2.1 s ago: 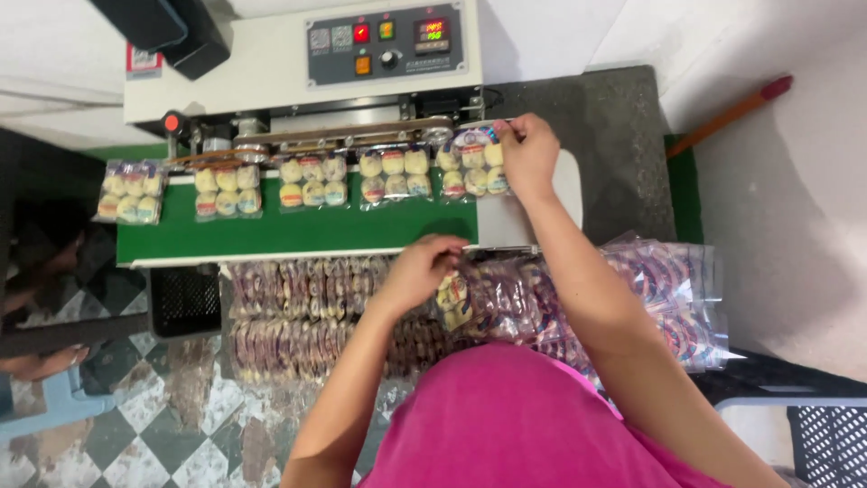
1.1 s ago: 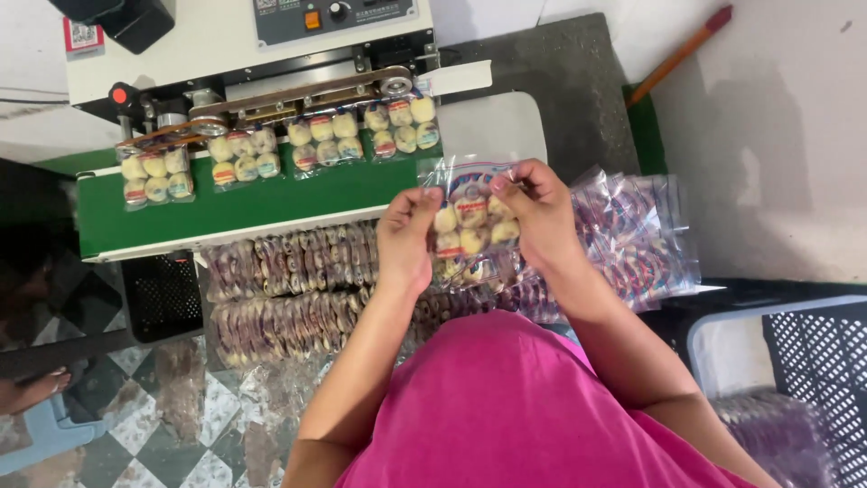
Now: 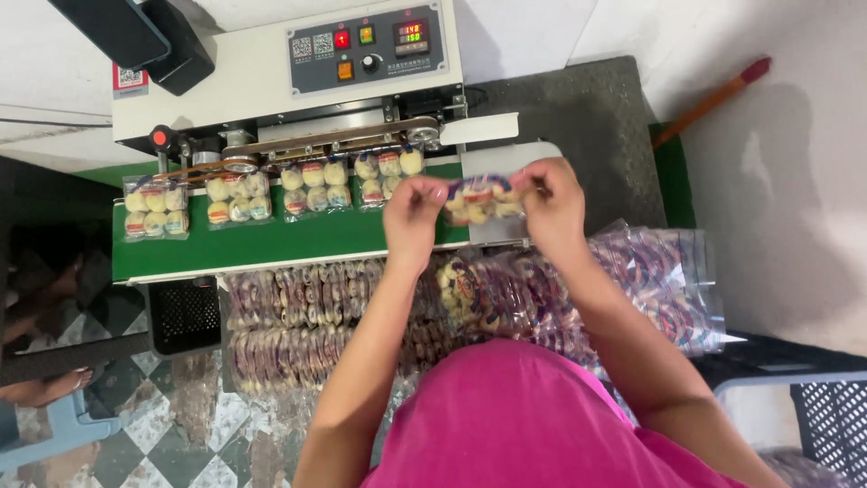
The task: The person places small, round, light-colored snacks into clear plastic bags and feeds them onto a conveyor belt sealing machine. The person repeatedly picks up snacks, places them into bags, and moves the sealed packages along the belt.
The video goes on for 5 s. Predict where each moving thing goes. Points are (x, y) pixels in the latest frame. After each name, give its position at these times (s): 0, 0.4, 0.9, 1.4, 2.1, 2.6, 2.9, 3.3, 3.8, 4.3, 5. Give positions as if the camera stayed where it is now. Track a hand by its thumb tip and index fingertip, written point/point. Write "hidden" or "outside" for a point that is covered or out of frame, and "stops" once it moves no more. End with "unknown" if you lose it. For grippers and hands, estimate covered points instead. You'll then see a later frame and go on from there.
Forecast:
clear bag of round snacks: (484, 201) (463, 152) (345, 183) stops
clear bag of round snacks: (461, 291) (461, 291) (458, 302) (475, 320) (479, 282) (457, 239) (461, 226) (478, 164) (444, 164) (411, 191) (411, 191)
clear bag of round snacks: hidden hidden hidden hidden (483, 298) (483, 298) (483, 298) (483, 298) (486, 299) (488, 288) (484, 228)
left hand: (445, 188)/(437, 189) (437, 182)/(438, 183) (475, 260)/(478, 261) (471, 286)/(470, 275) (440, 248)/(434, 253) (423, 239)/(422, 221) (433, 222)/(430, 208) (442, 147)/(425, 153) (477, 269)/(485, 249) (471, 261)/(443, 257) (445, 248)/(451, 232)
right hand: (516, 173)/(521, 176) (492, 124)/(492, 124) (492, 180)/(491, 180) (513, 334)/(526, 281) (502, 243)/(509, 243) (487, 239)/(487, 217) (495, 208)/(494, 198) (511, 130)/(517, 132) (491, 129)/(492, 134) (527, 329)/(523, 252) (523, 235)/(520, 223)

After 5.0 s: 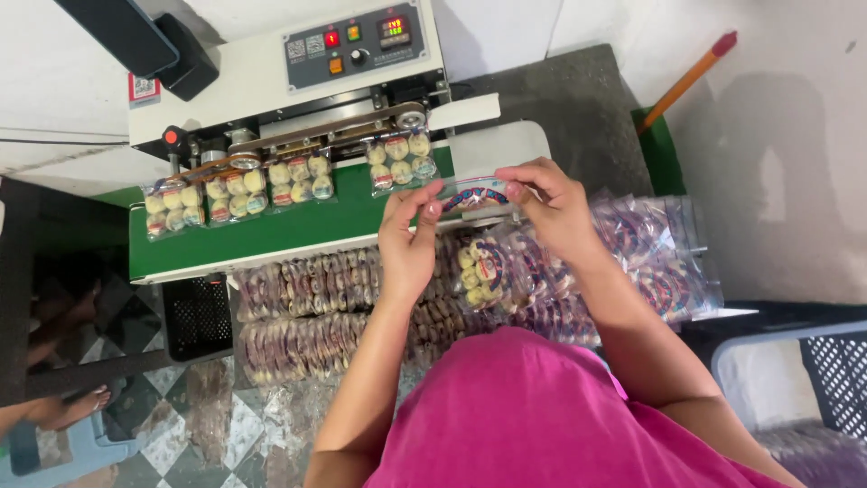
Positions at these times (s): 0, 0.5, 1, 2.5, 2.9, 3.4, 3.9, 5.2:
clear bag of round snacks: (475, 197) (477, 177) (439, 149) (273, 164) stops
clear bag of round snacks: (485, 271) (485, 271) (485, 271) (470, 217) (454, 190) (470, 143) (425, 141) (344, 145)
clear bag of round snacks: hidden hidden hidden (494, 274) (494, 274) (494, 274) (494, 275) (462, 211)
left hand: (435, 202)/(440, 186) (444, 155)/(435, 162) (464, 214)/(473, 207) (427, 190)/(413, 198) (422, 191)/(415, 168) (436, 127)/(423, 133) (485, 231)/(489, 215) (424, 214)/(425, 195)
right hand: (507, 186)/(504, 174) (504, 138)/(511, 139) (458, 104)/(466, 108) (505, 177)/(526, 176) (480, 189)/(478, 165) (499, 103)/(498, 108) (454, 102)/(470, 111) (487, 218)/(487, 193)

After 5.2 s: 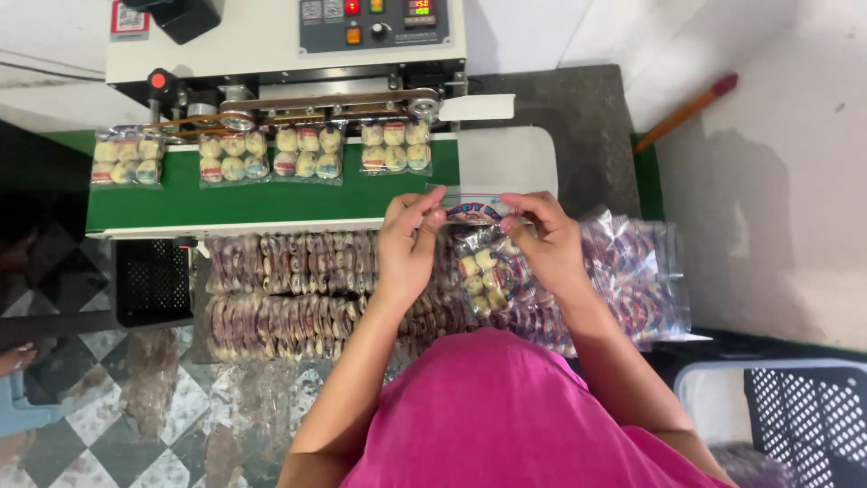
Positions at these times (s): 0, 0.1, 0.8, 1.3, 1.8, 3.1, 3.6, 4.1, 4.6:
clear bag of round snacks: (473, 213) (469, 214) (483, 133) (440, 117) (283, 129) stops
clear bag of round snacks: (488, 275) (488, 275) (488, 275) (488, 275) (502, 274) (465, 205) (477, 141) (443, 127) (356, 131)
clear bag of round snacks: hidden hidden hidden hidden hidden (503, 261) (503, 261) (503, 261) (534, 264)
left hand: (438, 211)/(443, 191) (439, 212)/(439, 189) (447, 126)/(434, 122) (480, 243)/(486, 234) (492, 248)/(489, 240) (437, 204)/(436, 194) (440, 128)/(428, 127) (461, 234)/(472, 230) (519, 245)/(518, 240)
right hand: (500, 223)/(504, 199) (498, 218)/(503, 195) (523, 109)/(520, 113) (481, 93)/(492, 111) (540, 267)/(550, 233) (489, 204)/(490, 183) (516, 111)/(515, 117) (494, 105)/(492, 105) (580, 250)/(588, 243)

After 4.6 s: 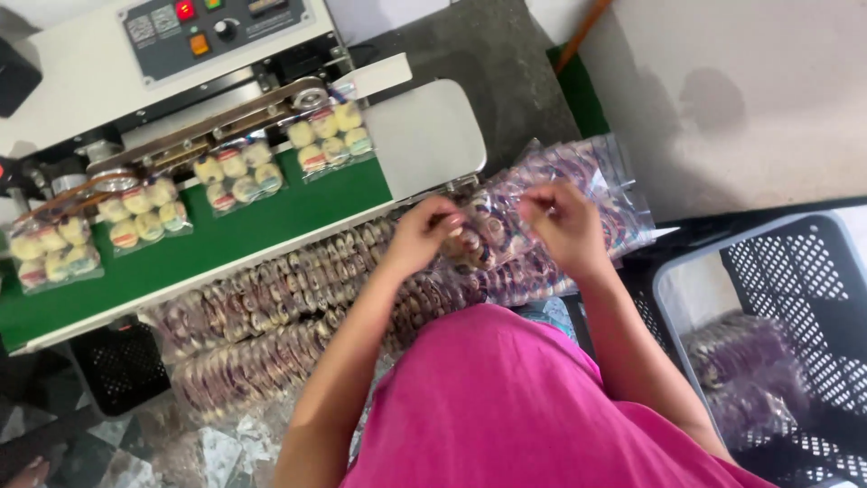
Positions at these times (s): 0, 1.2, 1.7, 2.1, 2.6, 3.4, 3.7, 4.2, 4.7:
clear bag of round snacks: (482, 233) (364, 182) (372, 115) (326, 120) (232, 160) stops
clear bag of round snacks: hidden (474, 233) (474, 233) (474, 233) (494, 231) (477, 208) (417, 200) (365, 157) (344, 103)
left hand: (463, 216)/(461, 211) (333, 192)/(324, 175) (342, 104)/(327, 124) (313, 193)/(314, 196) (467, 221)/(468, 205) (434, 180)/(410, 194) (368, 193)/(371, 177) (340, 168)/(337, 167) (314, 143)/(303, 135)
right hand: (520, 206)/(527, 195) (391, 179)/(387, 156) (406, 70)/(409, 78) (356, 75)/(363, 82) (526, 198)/(524, 198) (501, 177)/(511, 177) (440, 172)/(437, 165) (401, 145)/(406, 144) (372, 67)/(375, 76)

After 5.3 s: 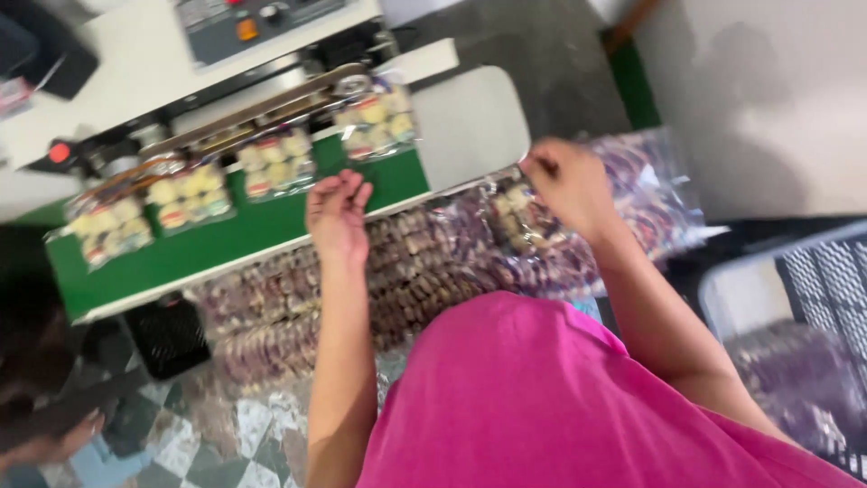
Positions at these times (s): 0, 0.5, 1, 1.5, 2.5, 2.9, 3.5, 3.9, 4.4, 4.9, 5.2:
clear bag of round snacks: (523, 217) (537, 218) (503, 217) (429, 189) (384, 90) (361, 131) stops
clear bag of round snacks: hidden hidden hidden hidden hidden hidden (562, 215) (562, 219) (537, 226) (454, 199) (401, 151)
left hand: (348, 184)/(336, 183) (492, 191)/(489, 186) (465, 191)/(462, 205) (384, 190)/(396, 174) (350, 125)/(341, 129) (334, 171)/(332, 175) (310, 180)/(319, 178) (308, 186)/(315, 184) (480, 222)/(462, 185) (413, 174)/(398, 187) (396, 173)/(388, 150)
right hand: (525, 162)/(528, 160) (558, 228)/(567, 227) (523, 188)/(528, 188) (468, 158)/(468, 150) (420, 49)/(424, 55) (445, 98)/(446, 98) (569, 219)/(600, 196) (572, 228)/(601, 209) (553, 192)/(563, 195) (502, 160)/(521, 162) (465, 172)/(452, 143)

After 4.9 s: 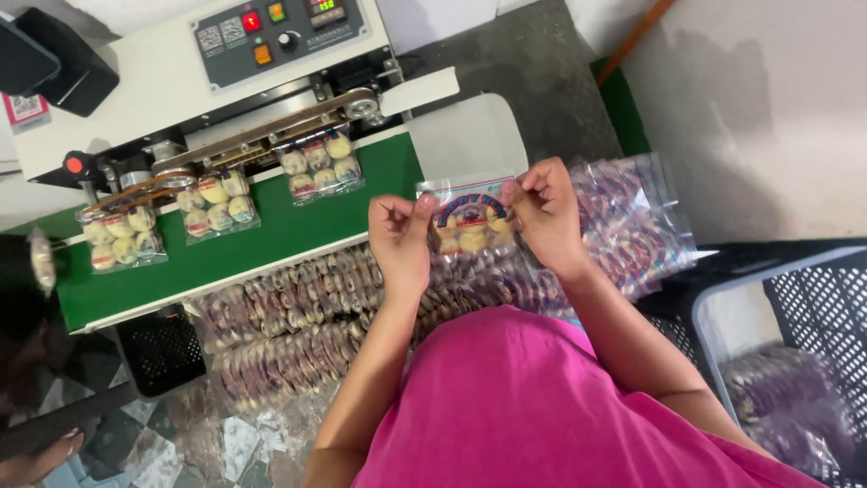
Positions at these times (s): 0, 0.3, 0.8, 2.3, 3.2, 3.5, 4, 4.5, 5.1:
clear bag of round snacks: (471, 220) (424, 175) (418, 130) (376, 152) stops
clear bag of round snacks: hidden hidden hidden (537, 229) (553, 255) (556, 257) (484, 212) (448, 164) (419, 124)
left hand: (424, 195)/(409, 206) (408, 194)/(402, 172) (395, 122)/(384, 130) (331, 191)/(329, 188) (529, 261)/(529, 250) (534, 246)/(534, 244) (441, 197)/(425, 210) (408, 169)/(411, 159) (375, 137)/(361, 141)
right hand: (508, 184)/(526, 187) (474, 194)/(462, 167) (463, 96)/(466, 106) (518, 156)/(526, 157) (586, 264)/(587, 254) (565, 231)/(567, 212) (513, 178)/(531, 177) (472, 142)/(469, 134) (440, 76)/(446, 81)

